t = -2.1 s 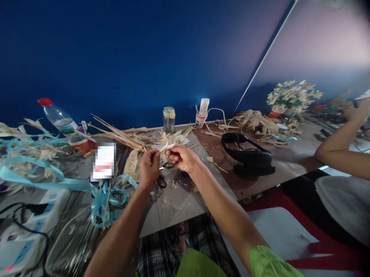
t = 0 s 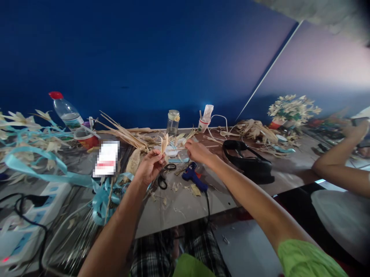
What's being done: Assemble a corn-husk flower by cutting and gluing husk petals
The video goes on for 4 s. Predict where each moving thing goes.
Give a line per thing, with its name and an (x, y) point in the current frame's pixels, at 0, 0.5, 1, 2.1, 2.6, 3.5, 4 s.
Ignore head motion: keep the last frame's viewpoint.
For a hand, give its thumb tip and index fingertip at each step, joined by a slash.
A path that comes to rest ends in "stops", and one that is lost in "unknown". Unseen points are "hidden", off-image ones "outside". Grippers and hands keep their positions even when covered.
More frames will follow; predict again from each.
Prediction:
small corn-husk flower: (164, 144) (162, 143) (164, 145) (169, 152) (166, 145) stops
thin wooden stick: hidden hidden hidden (191, 164) (187, 163) (181, 161) hidden
left hand: (163, 156)/(159, 154) (160, 154)/(157, 155) (163, 155)/(159, 155) (165, 162)/(162, 162) (160, 158)/(157, 157) (164, 159)/(161, 159) (164, 158)/(161, 158)
right hand: (189, 151)/(185, 149) (177, 150)/(171, 150) (167, 147)/(172, 158) (173, 151)/(184, 161) (170, 150)/(180, 163) (168, 139)/(172, 150) unknown

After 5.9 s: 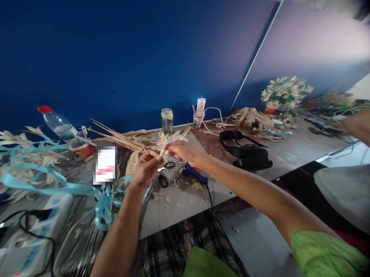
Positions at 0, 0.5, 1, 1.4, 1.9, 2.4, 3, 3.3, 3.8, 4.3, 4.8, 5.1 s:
small corn-husk flower: (163, 147) (165, 147) (165, 148) (168, 153) (170, 155) (156, 144) (158, 143) (158, 143) (163, 141) stops
thin wooden stick: hidden hidden (174, 158) (193, 166) (197, 165) (201, 143) (193, 152) stops
left hand: (161, 158)/(157, 158) (163, 158)/(160, 159) (162, 158)/(159, 159) (164, 161)/(161, 162) (166, 163)/(163, 163) (153, 156)/(150, 155) (155, 153)/(153, 152) (157, 152)/(154, 153) (159, 150)/(158, 151) (166, 155)/(163, 158) (166, 155)/(163, 159) (164, 153)/(161, 157)
right hand: (165, 148)/(168, 155) (168, 148)/(170, 152) (163, 144)/(169, 163) (164, 149)/(177, 161) (173, 146)/(186, 160) (194, 122)/(192, 140) (159, 151)/(157, 150) (157, 151)/(157, 151) (161, 149)/(162, 152) (165, 148)/(165, 150) (164, 148)/(164, 151) (166, 147)/(162, 149)

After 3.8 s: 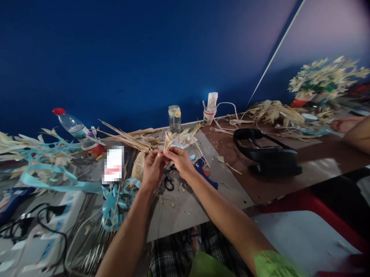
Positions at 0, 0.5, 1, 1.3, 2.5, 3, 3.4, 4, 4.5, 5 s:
small corn-husk flower: (168, 142) (171, 141) (170, 141) (170, 141) (167, 142) (164, 145) (151, 142) (154, 144) (155, 145) (157, 148)
left hand: (162, 153)/(162, 153) (170, 158)/(168, 160) (170, 157)/(168, 161) (168, 156)/(165, 159) (163, 154)/(165, 154) (166, 156)/(165, 152) (157, 152)/(154, 152) (157, 152)/(156, 155) (157, 153)/(156, 156) (164, 155)/(165, 157)
right hand: (165, 152)/(167, 154) (169, 150)/(170, 152) (169, 150)/(169, 153) (171, 149)/(167, 150) (167, 152)/(168, 154) (165, 154)/(164, 157) (176, 148)/(173, 146) (172, 158)/(174, 159) (174, 151)/(175, 146) (171, 148)/(174, 152)

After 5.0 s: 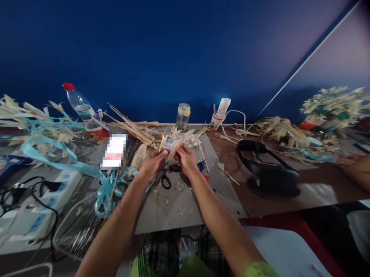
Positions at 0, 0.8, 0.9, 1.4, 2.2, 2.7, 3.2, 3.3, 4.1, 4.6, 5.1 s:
small corn-husk flower: (162, 143) (146, 139) (151, 139) (154, 140) (154, 140) (153, 141) (156, 141) (156, 141) (151, 141) stops
black-handled scissors: (166, 173) (166, 173) (166, 173) (166, 173) (166, 173) (166, 173) (166, 173) (166, 173) (167, 174) (170, 171) (178, 156)
corn-husk petal piece: (172, 152) (169, 148) (168, 147) (166, 145) (162, 150) (161, 151) (164, 151) (163, 152) (159, 150) stops
left hand: (169, 152)/(169, 153) (158, 145)/(156, 147) (161, 147)/(161, 148) (165, 148)/(164, 148) (162, 146)/(161, 150) (161, 146)/(160, 151) (165, 149)/(162, 151) (164, 148)/(161, 151) (159, 146)/(158, 153) (159, 146)/(160, 152) (158, 145)/(156, 150)
right hand: (176, 146)/(178, 150) (196, 140)/(198, 144) (196, 139)/(197, 144) (169, 152)/(172, 153) (166, 160)/(161, 151) (188, 141)/(188, 146) (171, 156)/(170, 156) (176, 150)/(175, 152) (169, 172)/(170, 167) (175, 171)/(174, 167) (180, 158)/(179, 156)

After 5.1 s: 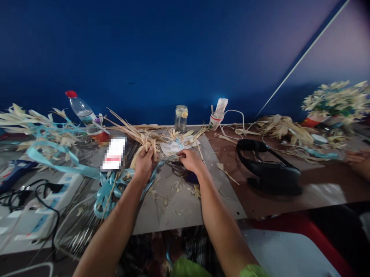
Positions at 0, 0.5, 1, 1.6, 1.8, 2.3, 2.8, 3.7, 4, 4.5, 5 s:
black-handled scissors: (176, 157) (168, 172) (166, 175) (170, 160) (168, 165) (166, 165) (169, 161) (170, 151) (169, 153) (168, 153) (164, 155)
right hand: (178, 159)/(177, 156) (168, 174)/(170, 169) (170, 177)/(169, 172) (174, 159)/(173, 158) (167, 163)/(171, 164) (165, 172)/(171, 163) (165, 162)/(172, 161) (165, 154)/(164, 151) (162, 156)/(162, 155) (161, 157)/(161, 155) (158, 160)/(159, 160)

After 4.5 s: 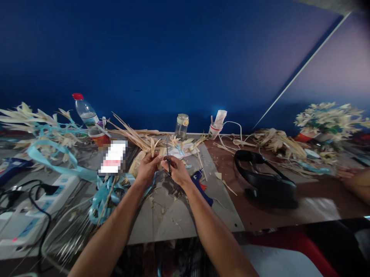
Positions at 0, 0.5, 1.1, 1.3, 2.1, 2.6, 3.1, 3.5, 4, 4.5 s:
small corn-husk flower: (153, 147) (151, 146) (151, 146) (154, 147) (140, 147) (137, 145) (130, 147) (133, 146) (130, 144) (130, 144)
black-handled scissors: (168, 159) (164, 161) (165, 162) (167, 162) (165, 166) (165, 163) (163, 166) (163, 166) (162, 169) (162, 171)
corn-husk petal piece: (162, 153) (160, 153) (160, 152) (162, 152) (152, 150) (153, 149) (151, 151) (150, 152) (147, 152) (146, 154)
left hand: (162, 157)/(161, 157) (161, 157)/(158, 157) (160, 156)/(158, 156) (163, 158)/(161, 158) (149, 150)/(145, 156) (148, 150)/(145, 152) (147, 149)/(143, 156) (147, 149)/(143, 154) (141, 147)/(140, 153) (140, 148)/(140, 156)
right hand: (162, 163)/(162, 161) (159, 166)/(159, 165) (159, 164)/(160, 167) (160, 164)/(162, 167) (158, 170)/(160, 170) (159, 167)/(161, 168) (157, 172)/(158, 170) (158, 172)/(158, 171) (157, 176)/(159, 176) (158, 178)/(160, 179)

